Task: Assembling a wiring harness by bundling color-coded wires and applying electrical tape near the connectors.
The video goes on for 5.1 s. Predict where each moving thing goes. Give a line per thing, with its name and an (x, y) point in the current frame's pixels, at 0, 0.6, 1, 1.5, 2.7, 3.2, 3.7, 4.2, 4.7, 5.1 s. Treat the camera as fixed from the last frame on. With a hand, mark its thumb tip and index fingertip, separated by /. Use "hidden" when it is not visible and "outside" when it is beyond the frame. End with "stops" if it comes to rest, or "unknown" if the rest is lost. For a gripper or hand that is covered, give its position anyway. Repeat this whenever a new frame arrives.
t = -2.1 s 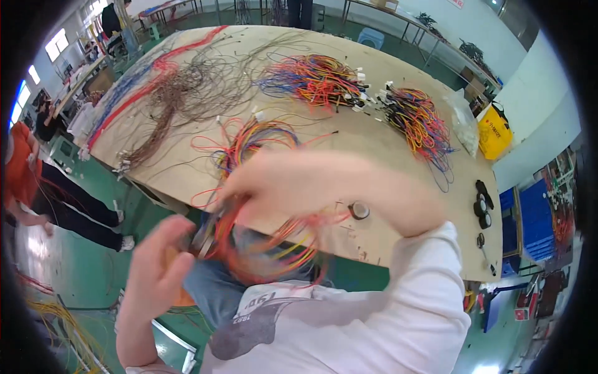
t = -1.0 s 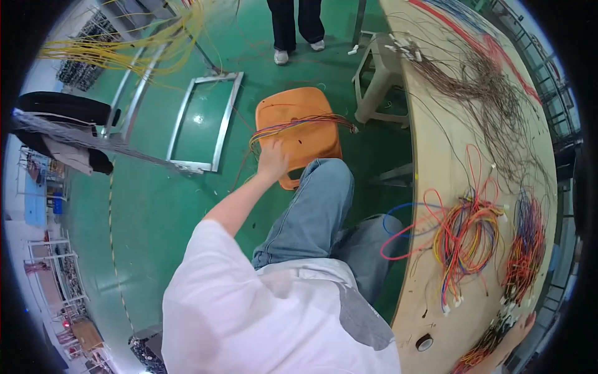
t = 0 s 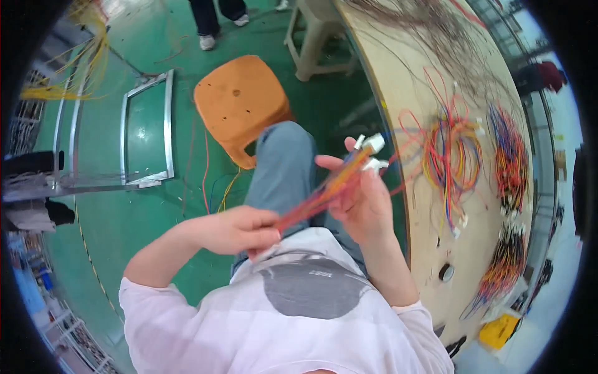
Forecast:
long multicolor wire bundle with white connectors: (304, 209) (349, 251) (339, 252) (376, 253) (399, 238) (389, 235) (390, 235) (390, 235) (409, 272) (410, 268)
black electrical tape roll: (447, 273) (447, 273) (447, 273) (447, 273) (418, 296) (411, 290) (411, 289) (408, 289) (421, 289) (420, 271)
left hand: (282, 229)/(280, 237) (339, 262)/(338, 265) (349, 220)/(342, 225) (385, 239)/(386, 233) (425, 271)/(424, 269) (423, 259)/(423, 255) (424, 259)/(425, 255) (426, 259)/(426, 256) (433, 260)/(430, 259) (433, 255)/(427, 255)
right hand: (371, 168)/(346, 149) (396, 248)/(393, 246) (430, 260)/(427, 260) (438, 273)/(444, 275) (418, 290)/(416, 290) (418, 273)/(411, 277) (418, 272)/(412, 277) (418, 273)/(411, 277) (426, 281)/(422, 282) (440, 266)/(437, 259)

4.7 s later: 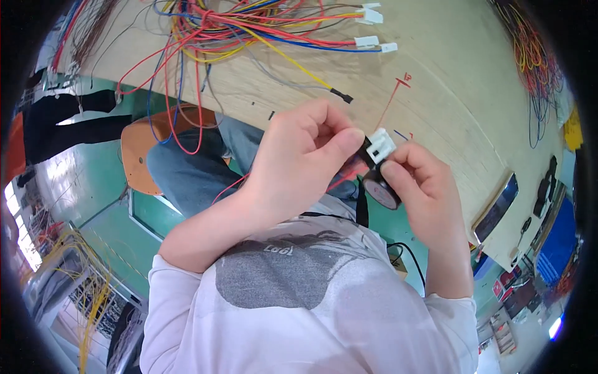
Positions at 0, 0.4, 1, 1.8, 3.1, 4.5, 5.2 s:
long multicolor wire bundle with white connectors: (344, 176) (312, 186) (264, 216) (237, 187) (197, 162) (199, 176) (210, 173)
black electrical tape roll: (382, 190) (338, 174) (263, 151) (200, 169) (238, 217) (183, 143) (185, 144)
left hand: (355, 134)/(349, 136) (326, 138)/(321, 145) (259, 140)/(310, 165) (213, 221)/(203, 153) (249, 209)/(212, 188) (189, 190)/(200, 128) (182, 257)/(178, 223)
right hand: (389, 167)/(384, 170) (365, 141)/(357, 129) (274, 164)/(265, 143) (249, 166)/(240, 145) (192, 142)/(200, 139) (201, 167)/(188, 148) (200, 152)/(196, 138)

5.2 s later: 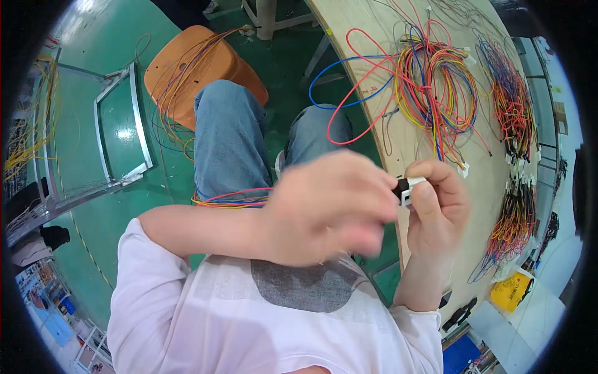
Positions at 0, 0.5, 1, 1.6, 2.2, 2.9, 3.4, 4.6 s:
long multicolor wire bundle with white connectors: (397, 191) (367, 177) (389, 179) (355, 168) (351, 197) (368, 169) (352, 164) (345, 163)
black electrical tape roll: (386, 149) (382, 149) (366, 210) (354, 148) (353, 154) (347, 193) (322, 124) (321, 162)
left hand: (381, 243)/(386, 212) (385, 182)/(368, 136) (371, 198)/(365, 184) (352, 178)/(359, 163) (360, 188)/(364, 134) (348, 178)/(346, 166) (329, 122)/(334, 129) (335, 183)/(337, 153)
right hand: (416, 178)/(416, 167) (411, 180)/(415, 167) (421, 173)/(416, 164) (356, 174)/(360, 155) (372, 174)/(369, 160) (361, 176)/(359, 161) (354, 166)/(362, 162) (341, 165)/(340, 162)

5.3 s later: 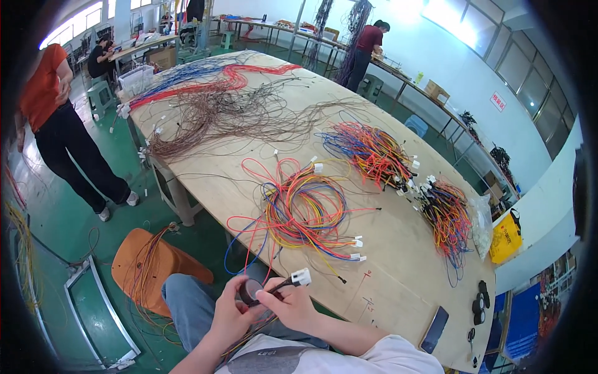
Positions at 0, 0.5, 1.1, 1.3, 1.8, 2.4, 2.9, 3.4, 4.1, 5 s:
long multicolor wire bundle with white connectors: (271, 292) (262, 301) (261, 299) (269, 306) (271, 302) (273, 301) (269, 298) (267, 300) (256, 298) (207, 332)
black electrical tape roll: (250, 293) (254, 327) (249, 286) (239, 301) (248, 292) (260, 294) (258, 297) (261, 321) (232, 328) hidden
left hand: (263, 308)/(251, 282) (244, 312)/(240, 300) (251, 291)/(260, 281) (244, 306)/(249, 286) (258, 303)/(261, 285) (267, 305)/(262, 286) (275, 314)/(250, 280) (259, 331)/(257, 309) (224, 336)/(228, 299) (210, 338)/(206, 342)
right hand: (260, 294)/(264, 299) (268, 291)/(273, 298) (268, 292)/(268, 292) (282, 292)/(284, 297) (283, 291)/(285, 294) (285, 285)/(285, 290) (284, 285)/(286, 291) (289, 274)/(290, 278) (272, 263)/(274, 270) (236, 346)/(243, 345)

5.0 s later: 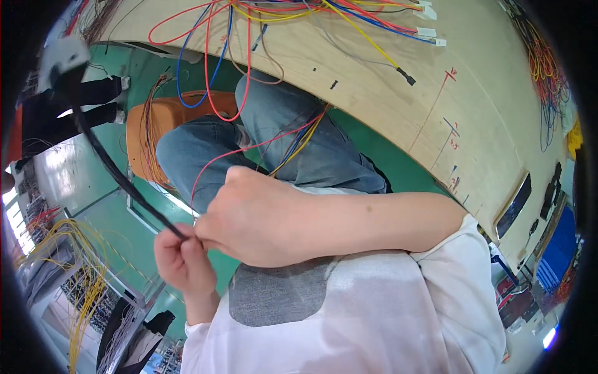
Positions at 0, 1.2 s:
long multicolor wire bundle with white connectors: (178, 234) (285, 133)
left hand: (185, 240)/(188, 243) (290, 131)/(284, 121)
right hand: (223, 239)/(233, 233) (327, 101)/(328, 96)

